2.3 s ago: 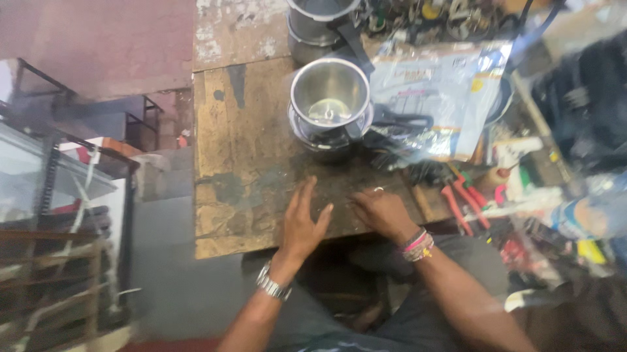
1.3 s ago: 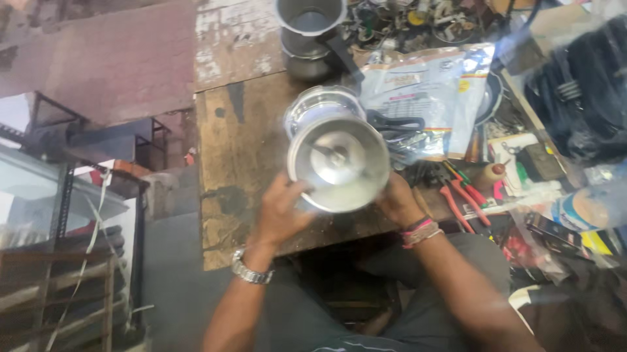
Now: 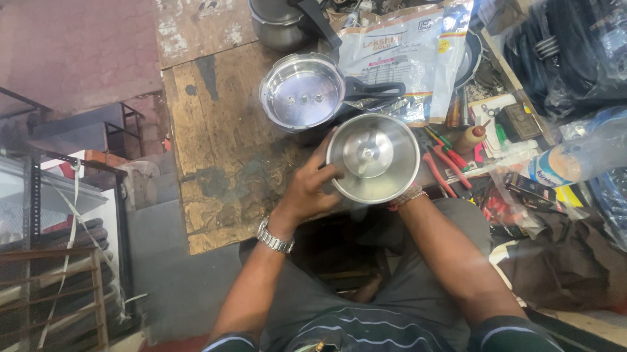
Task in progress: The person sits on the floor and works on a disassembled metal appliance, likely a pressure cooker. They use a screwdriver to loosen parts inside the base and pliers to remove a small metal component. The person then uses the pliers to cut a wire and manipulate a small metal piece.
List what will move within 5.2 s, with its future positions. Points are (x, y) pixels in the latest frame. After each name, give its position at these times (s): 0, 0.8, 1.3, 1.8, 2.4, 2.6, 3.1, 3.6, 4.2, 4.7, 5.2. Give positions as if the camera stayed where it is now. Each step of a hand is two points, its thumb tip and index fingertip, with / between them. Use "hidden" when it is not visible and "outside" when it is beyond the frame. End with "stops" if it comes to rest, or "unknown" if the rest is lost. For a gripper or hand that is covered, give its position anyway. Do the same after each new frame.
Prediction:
steel mixer jar with black base and handle: (372, 158) (374, 159) (374, 161) (368, 163) (349, 157) (357, 153) (348, 164) stops
dark brown rag: (544, 256) (544, 256) (544, 256) (544, 256) (544, 256) (544, 256) (544, 256) (564, 252) (386, 204) (339, 149) (345, 162)
left hand: (341, 188)/(339, 177) (342, 189)/(338, 177) (339, 191)/(338, 178) (341, 195)/(339, 182) (336, 196)/(334, 165) (347, 163)/(346, 144) (376, 192)/(367, 179) (370, 201)/(367, 184) (346, 221)/(351, 168) (330, 140)/(329, 120) (352, 174)/(332, 137)
right hand: (380, 144)/(365, 138) (383, 143)/(367, 137) (387, 142)/(368, 137) (387, 143)/(367, 142) (447, 167)/(463, 157) (456, 168)/(468, 160) (450, 167)/(459, 160) (562, 264)/(582, 243) (424, 231)/(423, 217) (363, 169)/(357, 129) (354, 213)/(354, 171)

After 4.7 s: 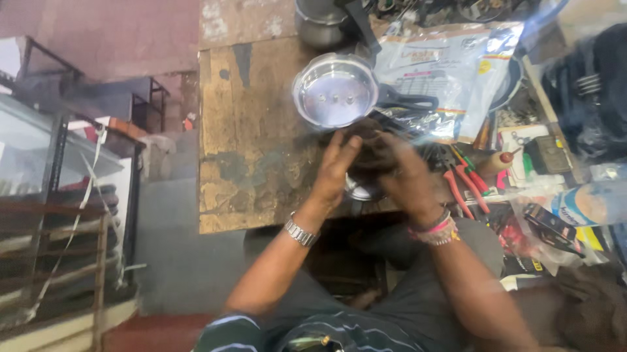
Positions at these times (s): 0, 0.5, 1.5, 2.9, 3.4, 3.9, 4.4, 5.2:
steel mixer jar with black base and handle: (363, 182) (370, 169) (365, 164) (365, 164) (356, 160) (315, 175) (329, 184) (331, 187)
dark brown rag: (368, 149) (368, 166) (265, 142) (365, 154) (370, 159) hidden hidden hidden
red-handled pliers: (459, 183) (459, 183) (459, 183) (459, 183) (455, 165) (458, 162) (502, 188) (384, 176)
small round toothed coupler: hidden hidden hidden hidden hidden (321, 151) (342, 173) (345, 175)
left hand: (356, 140)/(357, 121) (373, 177)/(358, 138) (275, 162)/(267, 141) (366, 177)/(370, 166) (362, 173)/(361, 161) (322, 169)/(324, 155) (344, 185)/(344, 163) (355, 195)/(354, 172)
right hand: (383, 174)/(384, 134) (367, 217)/(374, 175) (256, 279)/(230, 255) (479, 149)/(475, 150) (447, 171)/(461, 166) (450, 168)/(463, 170) (502, 211)/(494, 202) (380, 186)/(386, 177)

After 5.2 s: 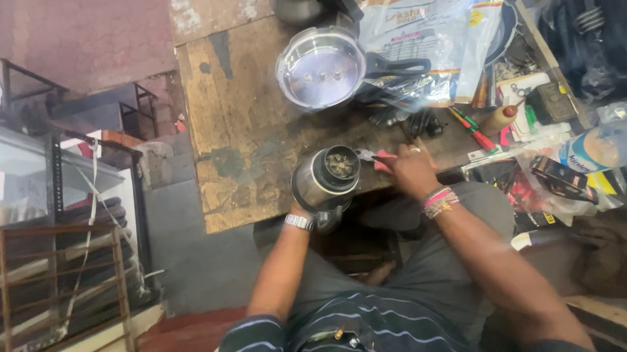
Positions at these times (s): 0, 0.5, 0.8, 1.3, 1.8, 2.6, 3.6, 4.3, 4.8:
steel mixer jar with black base and handle: (326, 178) (337, 172) (334, 173) (354, 159) (355, 150) (355, 158) (355, 154) (360, 158) (359, 159)
red-handled pliers: (380, 160) (399, 153) stops
long screwdriver with red and yellow handle: (466, 125) (466, 125) (466, 125) (466, 125) (466, 124) (461, 169) (420, 164) (431, 188) (410, 169)
small round toothed coupler: (340, 163) (357, 158) (358, 158) (349, 155) (357, 146) stops
left hand: (353, 183)/(348, 159) (351, 173)/(351, 150) (296, 182)/(299, 165) (362, 173)/(347, 128) (363, 162)/(349, 122) (366, 167)/(354, 140) (363, 165)/(351, 140) (366, 166)/(354, 133) (366, 167)/(345, 125)
right hand: (379, 169)/(384, 158) (358, 179)/(367, 133) (357, 180)/(371, 137) (373, 168)/(374, 141) (483, 141)/(500, 123) (497, 205)/(493, 182) (450, 181)/(436, 156) (451, 209)/(445, 184) (432, 175)/(435, 169)

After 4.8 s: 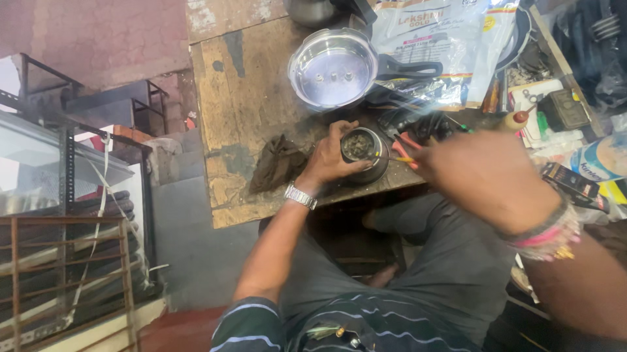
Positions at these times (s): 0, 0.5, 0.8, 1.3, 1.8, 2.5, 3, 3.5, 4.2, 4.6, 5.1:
steel mixer jar with black base and handle: (362, 155) (364, 152) (363, 153) (365, 153) (364, 154) (365, 151) (363, 155) (363, 155) (355, 154) (379, 139) (389, 148)
dark brown rag: (276, 164) (276, 164) (276, 164) (276, 164) (276, 164) (276, 164) (276, 164) (276, 164) (294, 169) (290, 169) (391, 161)
long screwdriver with red and yellow handle: (408, 160) (410, 192) (433, 177) (398, 198) (434, 182) (415, 198) (434, 192) (474, 130) (452, 127) stops
small round toothed coupler: (358, 146) (358, 146) (358, 146) (358, 146) (358, 146) (358, 146) (358, 137) (290, 122) (300, 123) stops
left hand: (368, 164)/(348, 121) (370, 163)/(354, 121) (371, 162)/(359, 121) (370, 163)/(359, 122) (370, 162)/(361, 135) (373, 160)/(356, 126) (354, 132)/(352, 125) (282, 113)/(283, 124) (302, 174)/(283, 153) (289, 175)/(285, 160) (377, 164)/(375, 137)
right hand: (432, 170)/(435, 164) (420, 216)/(421, 195) (452, 200)/(452, 179) (406, 222)/(409, 201) (462, 207)/(459, 184) (426, 222)/(428, 198) (445, 218)/(447, 197) (487, 153)/(492, 142) (350, 168)/(357, 120) (399, 132)/(417, 107) (429, 127)/(407, 124)

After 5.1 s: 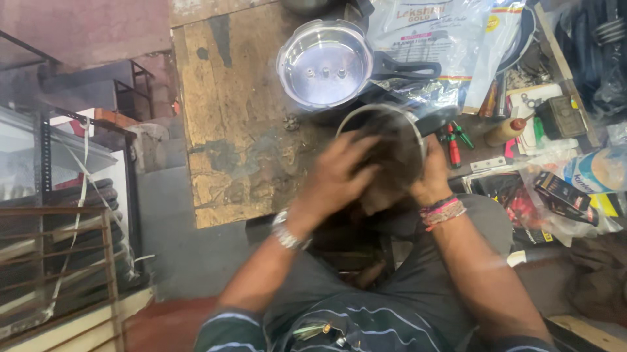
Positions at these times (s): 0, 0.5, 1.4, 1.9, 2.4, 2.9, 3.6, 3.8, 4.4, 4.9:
steel mixer jar with black base and handle: (382, 149) (326, 163) (326, 180) (324, 181) (320, 180) (324, 180) (330, 190) (330, 192) (324, 171) (316, 179)
red-handled pliers: (403, 152) (403, 152) (401, 168) (429, 153) (392, 173) (380, 171) (398, 172) (406, 171) (429, 184) (384, 150)
left hand: (369, 171)/(368, 144) (340, 166)/(337, 143) (341, 176)/(336, 154) (317, 160)/(332, 150) (344, 182)/(334, 154) (347, 187)/(343, 158) (339, 192)/(340, 167) (337, 191)/(339, 166) (325, 176)/(331, 158) (308, 167)/(319, 155)
right hand: (425, 130)/(402, 126) (412, 144)/(416, 132) (417, 172)/(411, 174) (446, 189)/(434, 165) (440, 173)/(420, 149) (424, 174)/(396, 144) (442, 170)/(434, 137) (454, 162)/(447, 128) (458, 208)/(462, 203) (404, 164)/(393, 145)

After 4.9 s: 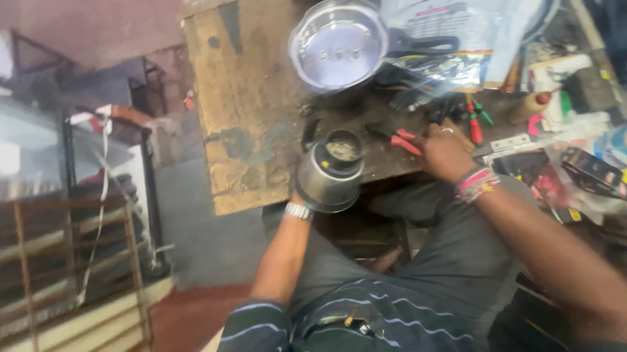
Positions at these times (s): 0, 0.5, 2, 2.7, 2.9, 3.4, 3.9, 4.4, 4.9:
steel mixer jar with black base and handle: (331, 171) (341, 172) (350, 164) (350, 161) (349, 162) hidden hidden hidden hidden
red-handled pliers: (401, 140) (389, 129) (389, 129) (389, 129) (383, 132) (428, 155) (392, 147) (379, 145) (388, 153)
left hand: (323, 159)/(334, 147) (335, 148)/(350, 142) (364, 156)/(368, 140) stops
right hand: (421, 154)/(409, 135) (370, 162)/(362, 147) (375, 161)/(369, 149) (397, 144)/(395, 127) (391, 144)/(396, 130) (428, 171)/(428, 159) (428, 152)/(417, 137) (411, 145)/(406, 118) (423, 162)/(437, 163)

